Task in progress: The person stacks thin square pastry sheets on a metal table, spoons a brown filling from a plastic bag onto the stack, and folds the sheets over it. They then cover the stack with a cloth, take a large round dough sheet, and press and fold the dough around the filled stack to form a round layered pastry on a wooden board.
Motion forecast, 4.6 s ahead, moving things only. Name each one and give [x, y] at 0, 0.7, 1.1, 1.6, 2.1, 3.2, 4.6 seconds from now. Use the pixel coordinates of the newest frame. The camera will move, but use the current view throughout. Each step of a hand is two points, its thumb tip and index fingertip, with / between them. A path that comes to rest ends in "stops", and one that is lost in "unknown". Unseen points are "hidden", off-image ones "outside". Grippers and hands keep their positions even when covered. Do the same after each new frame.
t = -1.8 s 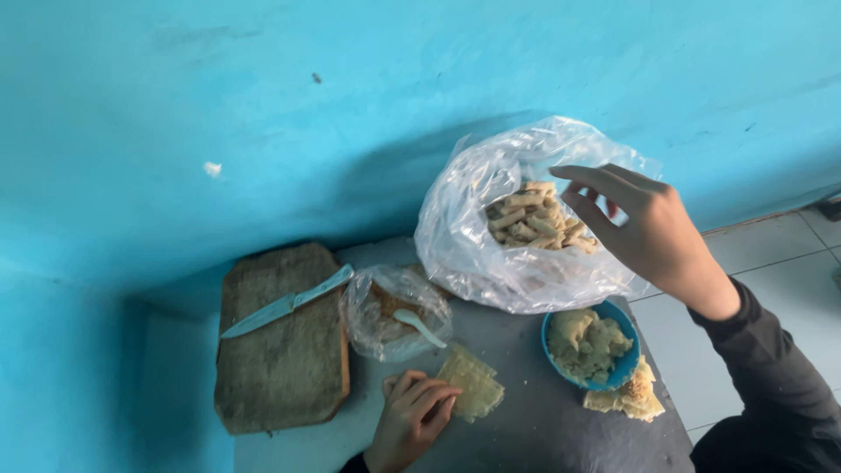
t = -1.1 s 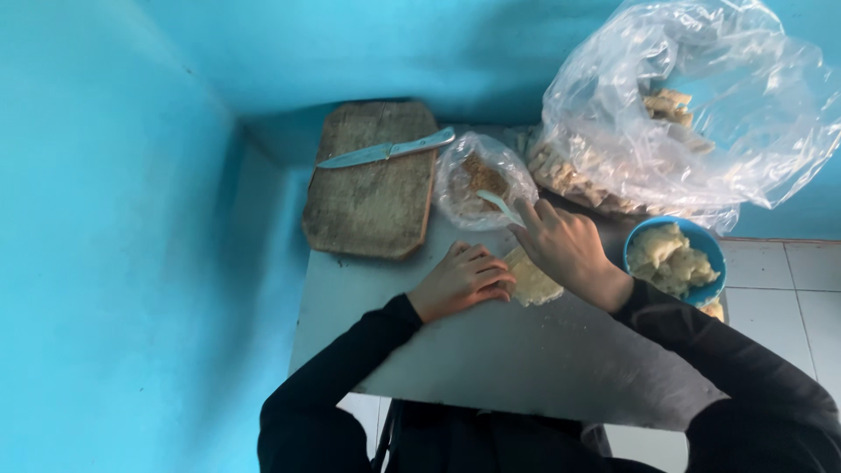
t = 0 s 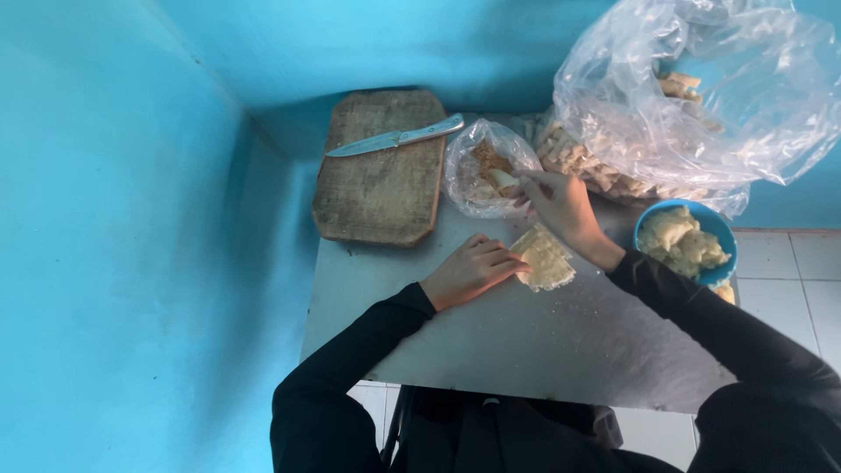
white plastic spoon: [513, 181] [586, 225] [581, 257] [574, 267] [571, 273] [589, 278] [534, 185]
left hand: [507, 275]/[528, 267] [518, 274]/[532, 267] [533, 279]/[537, 272] [537, 275]/[537, 267] [539, 272]/[539, 265] [545, 279]/[545, 270] [552, 279]/[560, 267]
right hand: [526, 181]/[515, 174] [653, 217]/[620, 214] [629, 258]/[604, 253] [615, 279]/[599, 264] [626, 302]/[609, 281] [637, 283]/[620, 275] [597, 291]/[604, 277]

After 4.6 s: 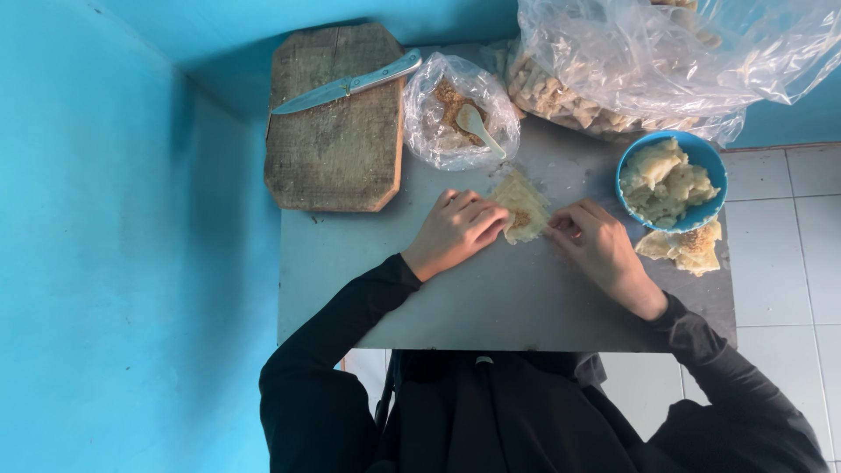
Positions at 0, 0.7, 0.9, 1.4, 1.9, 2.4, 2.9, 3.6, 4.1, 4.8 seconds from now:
right hand: [547, 235]/[556, 219] [532, 233]/[533, 216] [533, 232]/[530, 216] [535, 230]/[529, 216] [551, 254]/[523, 230] [533, 224]/[532, 210] [536, 223]/[531, 209] [539, 225]/[526, 208] [529, 215]/[525, 205] [531, 223]/[524, 206]

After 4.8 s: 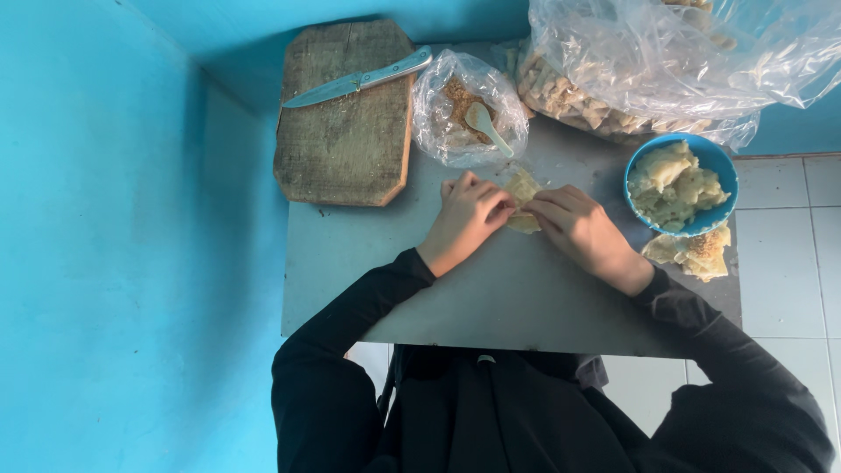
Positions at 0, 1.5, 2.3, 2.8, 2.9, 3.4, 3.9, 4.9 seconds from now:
white plastic spoon: [486, 126] [486, 126] [486, 126] [486, 126] [486, 126] [486, 126] [486, 126] [471, 112]
thin square pastry sheet: [522, 194] [521, 175] [520, 175] [518, 169] [520, 165] hidden hidden hidden
left hand: [510, 214]/[509, 204] [511, 200]/[513, 192] [513, 190]/[513, 182] [506, 187]/[508, 154] [506, 188]/[506, 160] [494, 213]/[492, 210] [492, 211]/[490, 208] [470, 217]/[467, 206]
right hand: [536, 220]/[529, 203] [535, 202]/[531, 184] [537, 196]/[529, 178] [528, 176]/[533, 158] [533, 178]/[538, 161] [702, 98]/[689, 82] [747, 36]/[759, 7] [477, 133]/[469, 114]

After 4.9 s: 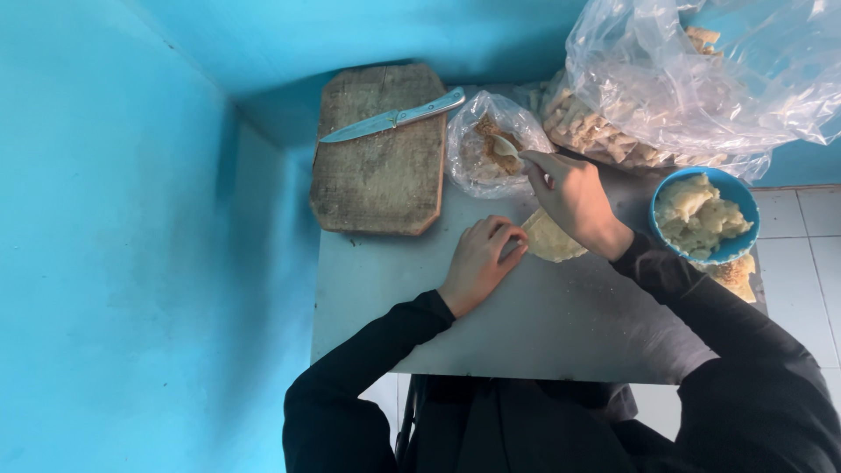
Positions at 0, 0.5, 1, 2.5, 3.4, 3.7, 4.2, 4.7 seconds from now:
white plastic spoon: [514, 151] [512, 158] [544, 171] [580, 241] [589, 237] [599, 217] [522, 171] [516, 164]
thin square pastry sheet: [551, 238] [551, 238] [551, 238] [571, 234] [570, 236] [569, 235] [569, 239] [567, 229]
left hand: [524, 252]/[520, 241] [530, 255]/[523, 241] [535, 256]/[533, 245] [554, 242]/[550, 236] [547, 249]/[550, 242] [544, 245]/[552, 231] [548, 249]/[558, 234] [551, 241]/[558, 230]
right hand: [531, 171]/[523, 154] [545, 164]/[533, 158] [603, 181]/[586, 175] [637, 267]/[632, 250] [648, 249]/[636, 238] [658, 240]/[653, 223] [573, 214]/[566, 179] [629, 274]/[607, 242]

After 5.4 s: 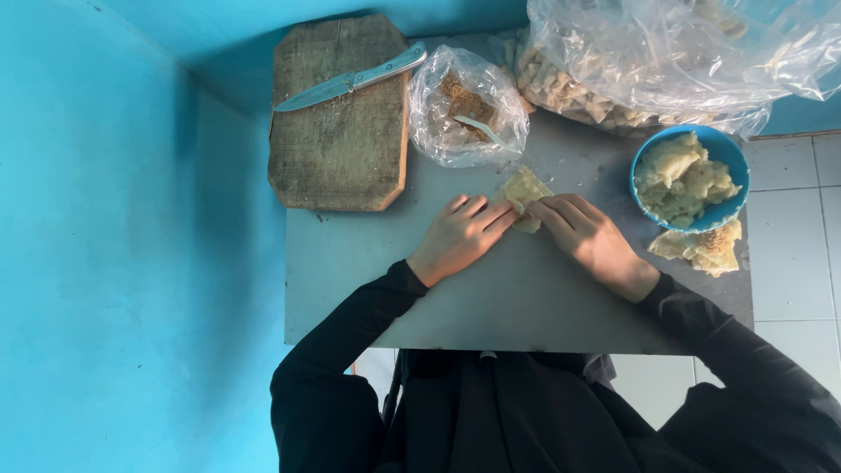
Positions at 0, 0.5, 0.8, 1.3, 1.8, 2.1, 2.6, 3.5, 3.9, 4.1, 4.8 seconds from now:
left hand: [496, 227]/[513, 212] [496, 226]/[514, 208] [497, 225]/[518, 207] [502, 232]/[516, 213] [524, 227]/[511, 222] [526, 220]/[517, 215] [519, 224]/[517, 213] [519, 218]/[513, 210] [518, 225]/[516, 212] [511, 226]/[519, 211] [518, 219]/[516, 211]
right hand: [550, 242]/[537, 205] [551, 242]/[535, 208] [550, 247]/[531, 207] [563, 251]/[537, 219] [544, 221]/[546, 208] [551, 224]/[549, 212] [541, 234]/[546, 211] [543, 222]/[544, 208] [538, 225]/[545, 212] [540, 228]/[543, 214] [548, 216]/[547, 206]

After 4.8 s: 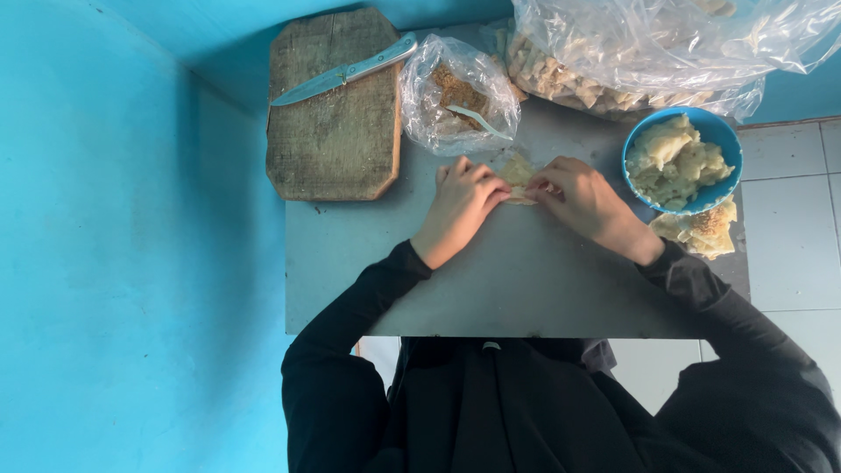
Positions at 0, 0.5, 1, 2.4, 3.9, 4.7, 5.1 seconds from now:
thin square pastry sheet: [518, 183] [515, 177] [515, 173] [520, 164] [520, 155] [518, 143] [511, 139]
left hand: [507, 198]/[505, 191] [504, 186]/[498, 182] [507, 186]/[500, 179] [512, 180]/[510, 169] [508, 163]/[515, 149] [486, 186]/[502, 167] [478, 194]/[480, 177]
right hand: [535, 194]/[534, 185] [532, 186]/[532, 173] [528, 186]/[528, 172] [531, 182]/[528, 168] [548, 180]/[529, 153] [531, 156]/[525, 135] [525, 151]/[527, 134]

